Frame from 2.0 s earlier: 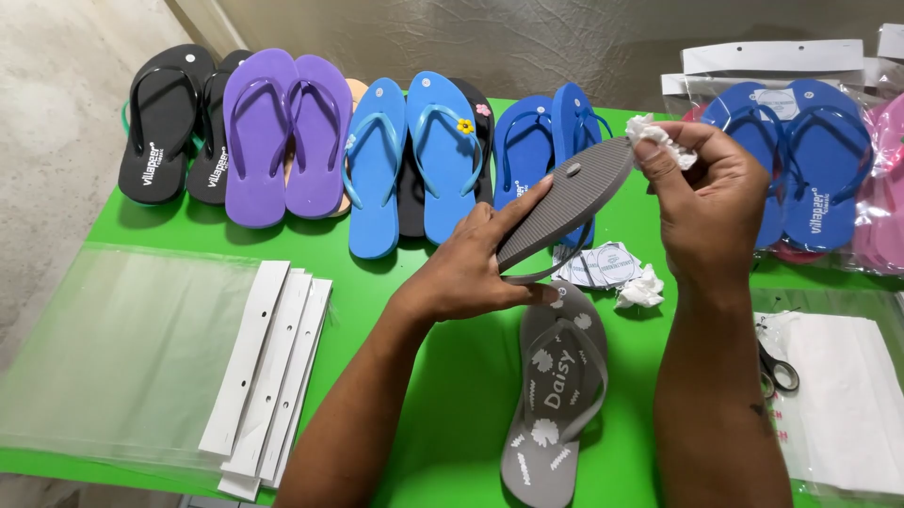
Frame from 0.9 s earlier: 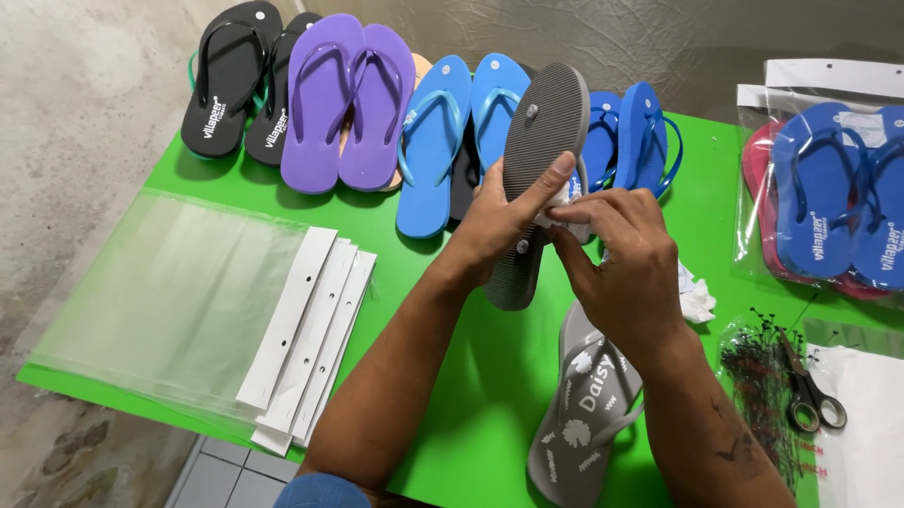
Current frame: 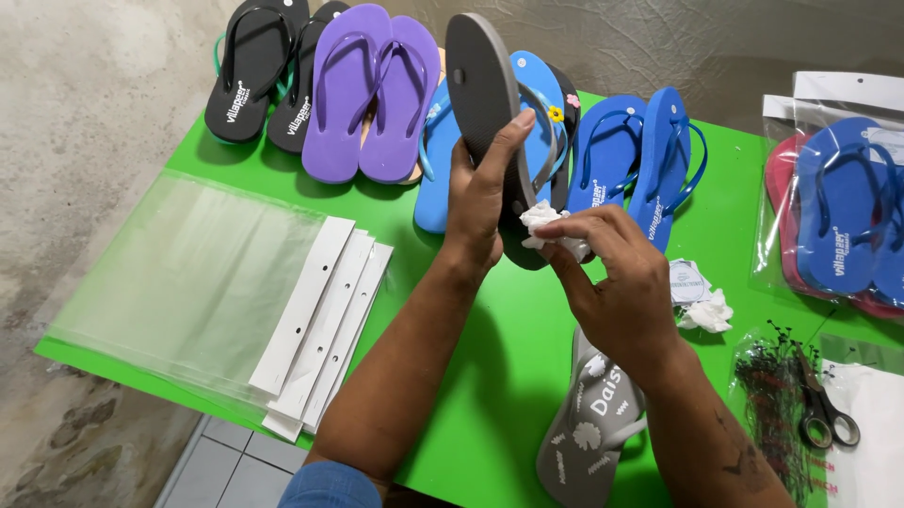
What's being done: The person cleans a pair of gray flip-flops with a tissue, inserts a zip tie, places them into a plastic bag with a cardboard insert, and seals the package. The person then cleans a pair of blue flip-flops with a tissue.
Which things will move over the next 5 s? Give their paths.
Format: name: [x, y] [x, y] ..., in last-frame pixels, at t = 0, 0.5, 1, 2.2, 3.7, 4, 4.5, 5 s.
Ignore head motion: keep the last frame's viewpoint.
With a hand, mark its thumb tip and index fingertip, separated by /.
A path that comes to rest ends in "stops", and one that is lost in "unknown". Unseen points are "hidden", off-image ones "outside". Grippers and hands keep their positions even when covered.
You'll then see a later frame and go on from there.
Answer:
gray Daisy flip-flop: [494, 134] [479, 156] [510, 136] [551, 155] [605, 228] [592, 210] [552, 171] [487, 144]
crumpled white tissue: [548, 229] [530, 242] [588, 209] [699, 187] [769, 144] [723, 152] [609, 196] [593, 205]
left hand: [545, 104]/[504, 116] [448, 112]/[492, 134] [494, 121]/[552, 125] [539, 136]/[592, 147] [605, 201]/[618, 212] [583, 180]/[584, 189] [553, 129]/[568, 152] [464, 117]/[499, 120]
right hand: [549, 240]/[544, 230] [530, 260]/[522, 251] [575, 218]/[579, 206] [679, 186]/[705, 173] [757, 149]/[776, 148] [699, 170]/[734, 161] [595, 216]/[616, 208] [580, 222]/[599, 211]

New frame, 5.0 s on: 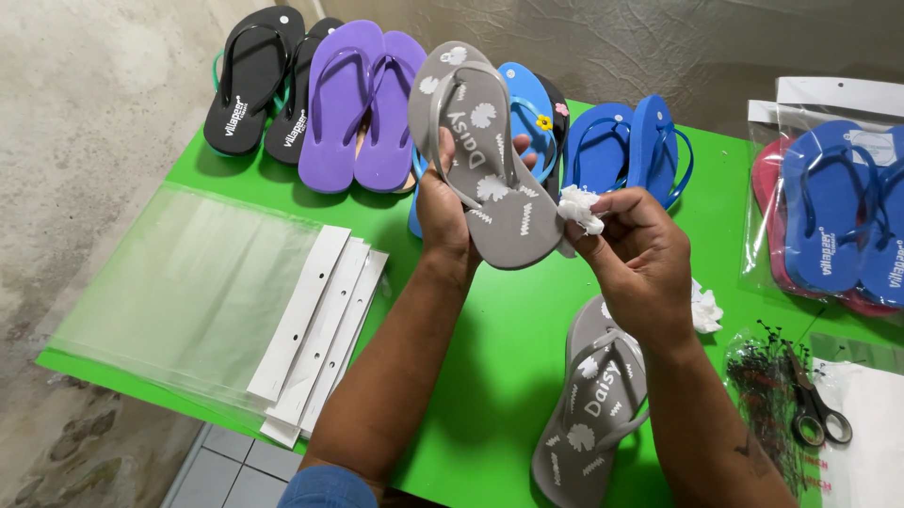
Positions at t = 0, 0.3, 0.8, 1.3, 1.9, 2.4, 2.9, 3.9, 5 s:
gray Daisy flip-flop: [477, 152] [450, 159] [430, 159] [435, 150] [515, 164] [544, 237] [485, 331] [485, 331] [476, 331]
gray Daisy flip-flop: [595, 399] [595, 399] [595, 399] [595, 399] [595, 399] [595, 399] [595, 399] [558, 332] [538, 333]
crumpled white tissue: [579, 210] [570, 218] [541, 234] [546, 268] [701, 323] [683, 314] [681, 326] [656, 324] [656, 324]
left hand: [455, 127]/[489, 129] [415, 150]/[437, 141] [391, 154]/[403, 149] [385, 156]/[417, 122] [437, 134]/[502, 104] [514, 283]/[522, 223] [469, 327]/[451, 276] [479, 349]/[452, 348] [471, 392]/[490, 278]
right hand: [567, 227]/[585, 216] [558, 227]/[579, 218] [551, 241]/[566, 236] [558, 268]/[574, 261] [723, 337]/[724, 328] [684, 326]/[683, 322] [692, 336]/[691, 337] [567, 309]/[570, 311] [519, 392]/[542, 280]

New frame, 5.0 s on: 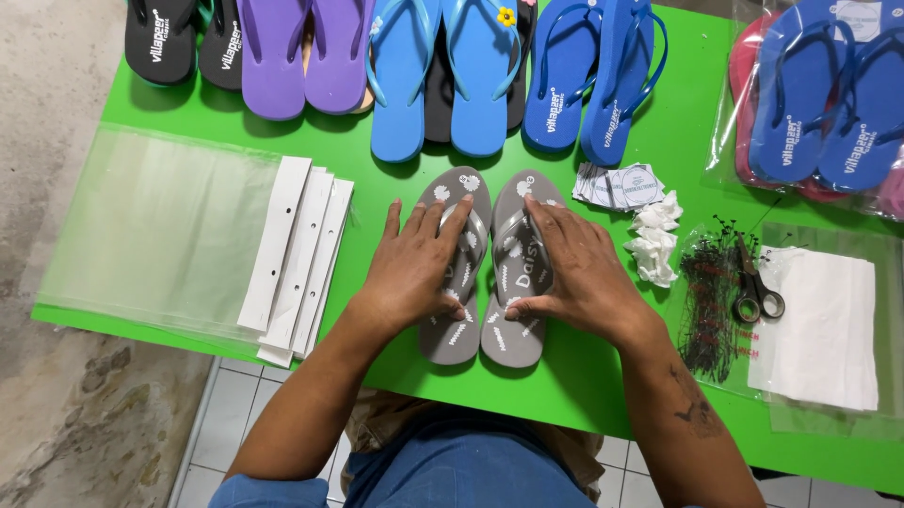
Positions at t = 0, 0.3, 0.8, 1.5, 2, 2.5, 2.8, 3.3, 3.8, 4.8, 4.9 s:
thin black zip tie: hidden hidden hidden [726, 189] [781, 143] [801, 147] [669, 243] [580, 273] [541, 284] [508, 248] [507, 248]
left hand: [456, 324]/[467, 201] [480, 293]/[548, 215] [701, 411]/[722, 334] [710, 412]/[723, 336] [712, 411]/[726, 337] [717, 382]/[730, 323] [639, 296]/[615, 247] [566, 297]/[569, 280] [546, 284]/[540, 270] [494, 252]/[489, 247] [497, 251]/[492, 247]
right hand: [506, 321]/[527, 198] [606, 246]/[644, 175] [704, 210]/[710, 202] [732, 153]/[734, 156] [782, 107]/[803, 112] [840, 115]/[824, 121] [699, 229]/[687, 230] [589, 261]/[612, 219] [534, 296]/[549, 238] [523, 253]/[523, 248] [523, 255]/[524, 250]

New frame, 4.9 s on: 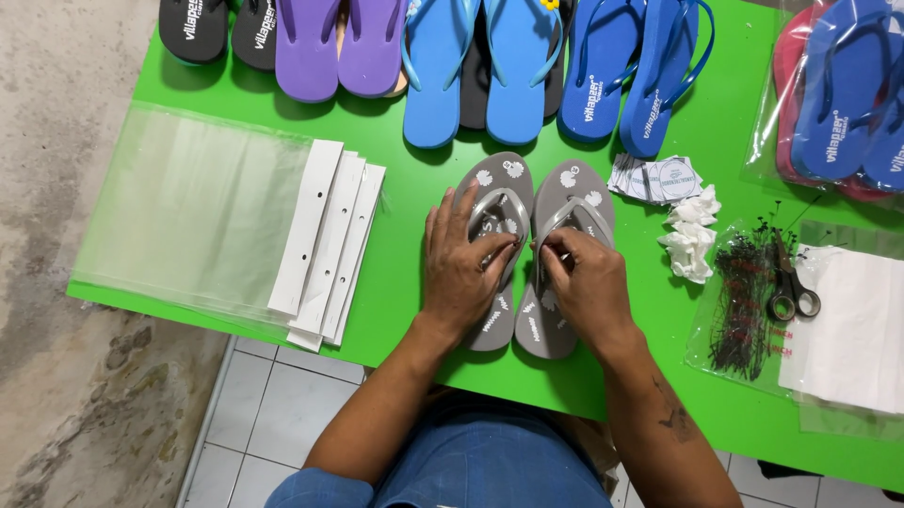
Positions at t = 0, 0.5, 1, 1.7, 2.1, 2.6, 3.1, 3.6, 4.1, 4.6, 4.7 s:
left hand: [516, 246]/[511, 241] [516, 242]/[514, 237] [519, 241]/[519, 237] [521, 232]/[526, 230] [525, 232]/[529, 228] [525, 233]/[529, 230] [531, 236]/[534, 227] [532, 236]/[536, 231] [528, 235]/[531, 231] stops
right hand: [543, 250]/[544, 245] [535, 245]/[536, 243] [552, 248]/[558, 246] [543, 236]/[544, 227] [532, 236]/[535, 232] [531, 238]/[535, 233] [534, 237]/[537, 233] [539, 240]/[541, 239] [539, 237]/[538, 236] stops

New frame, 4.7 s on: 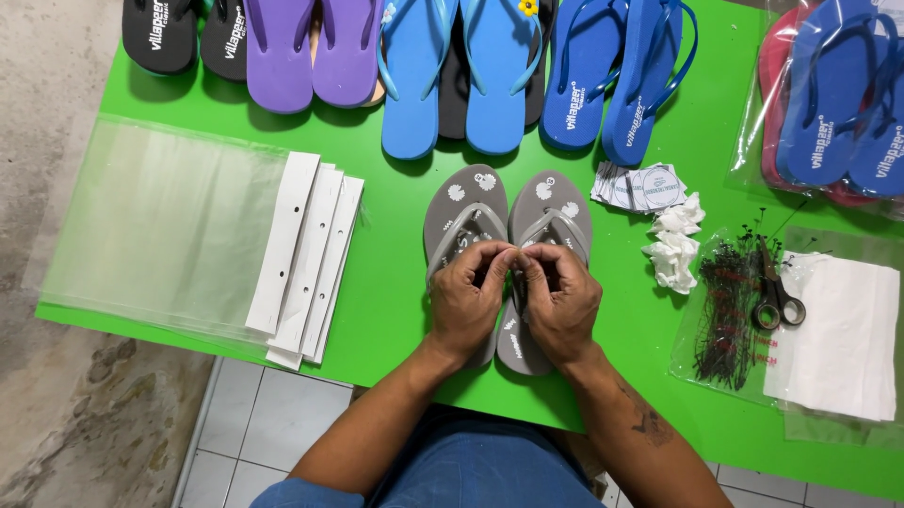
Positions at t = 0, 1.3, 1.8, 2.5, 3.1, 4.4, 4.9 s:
gray Daisy flip-flop: [466, 264] [466, 264] [466, 264] [463, 223] [521, 92] [508, 92] [508, 92]
gray Daisy flip-flop: [542, 271] [542, 271] [542, 271] [558, 220] [602, 100] [589, 103] [589, 103]
clear plastic bag with white header: [181, 224] [181, 224] [181, 224] [181, 224] [181, 224] [374, 294] [430, 292]
left hand: [510, 249]/[515, 251] [509, 244]/[511, 247] [501, 244]/[496, 228] [522, 221]/[515, 184] [551, 101]/[572, 23] [469, 287]/[471, 228] [513, 299]/[526, 243]
right hand: [521, 253]/[520, 255] [516, 248]/[516, 251] [522, 250]/[524, 247] [581, 342]/[585, 337] [587, 339]/[588, 330] [533, 317]/[538, 293] [538, 310]/[552, 265]

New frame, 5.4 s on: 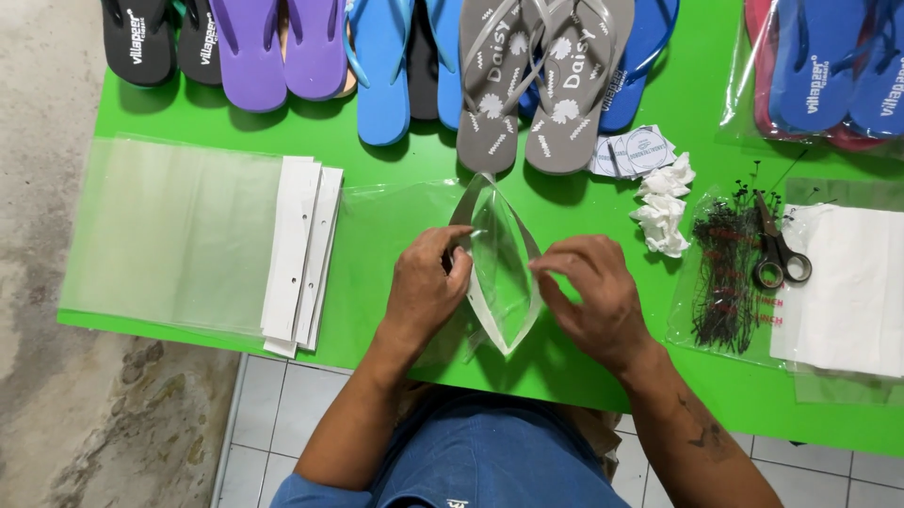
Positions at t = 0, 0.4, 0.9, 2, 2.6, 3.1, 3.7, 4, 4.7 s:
gray Daisy flip-flop: [497, 65] [497, 65] [497, 65] [497, 65] [497, 65] [497, 65] [492, 60] [487, 87] [509, 265]
gray Daisy flip-flop: [578, 68] [578, 68] [578, 68] [578, 68] [578, 68] [578, 68] [577, 58] [580, 103] [537, 344]
clear plastic bag with white header: [417, 268] [413, 273] [409, 280] [392, 301] [420, 289] [397, 329] stops
left hand: [458, 254]/[474, 235] [467, 243]/[479, 214] [483, 267]/[433, 206] [483, 291]/[458, 218] [457, 248]/[423, 192] [449, 154]/[405, 136] [489, 134]/[478, 139] [492, 177]/[474, 171] [446, 345]/[447, 297]
right hand: [540, 270]/[534, 260] [481, 343]/[511, 348] [538, 332]/[545, 306] [534, 319]/[561, 300] [546, 327]/[557, 308] [567, 240]/[612, 209] [568, 147]/[570, 146] [542, 216]/[550, 209] [621, 248]/[623, 201]

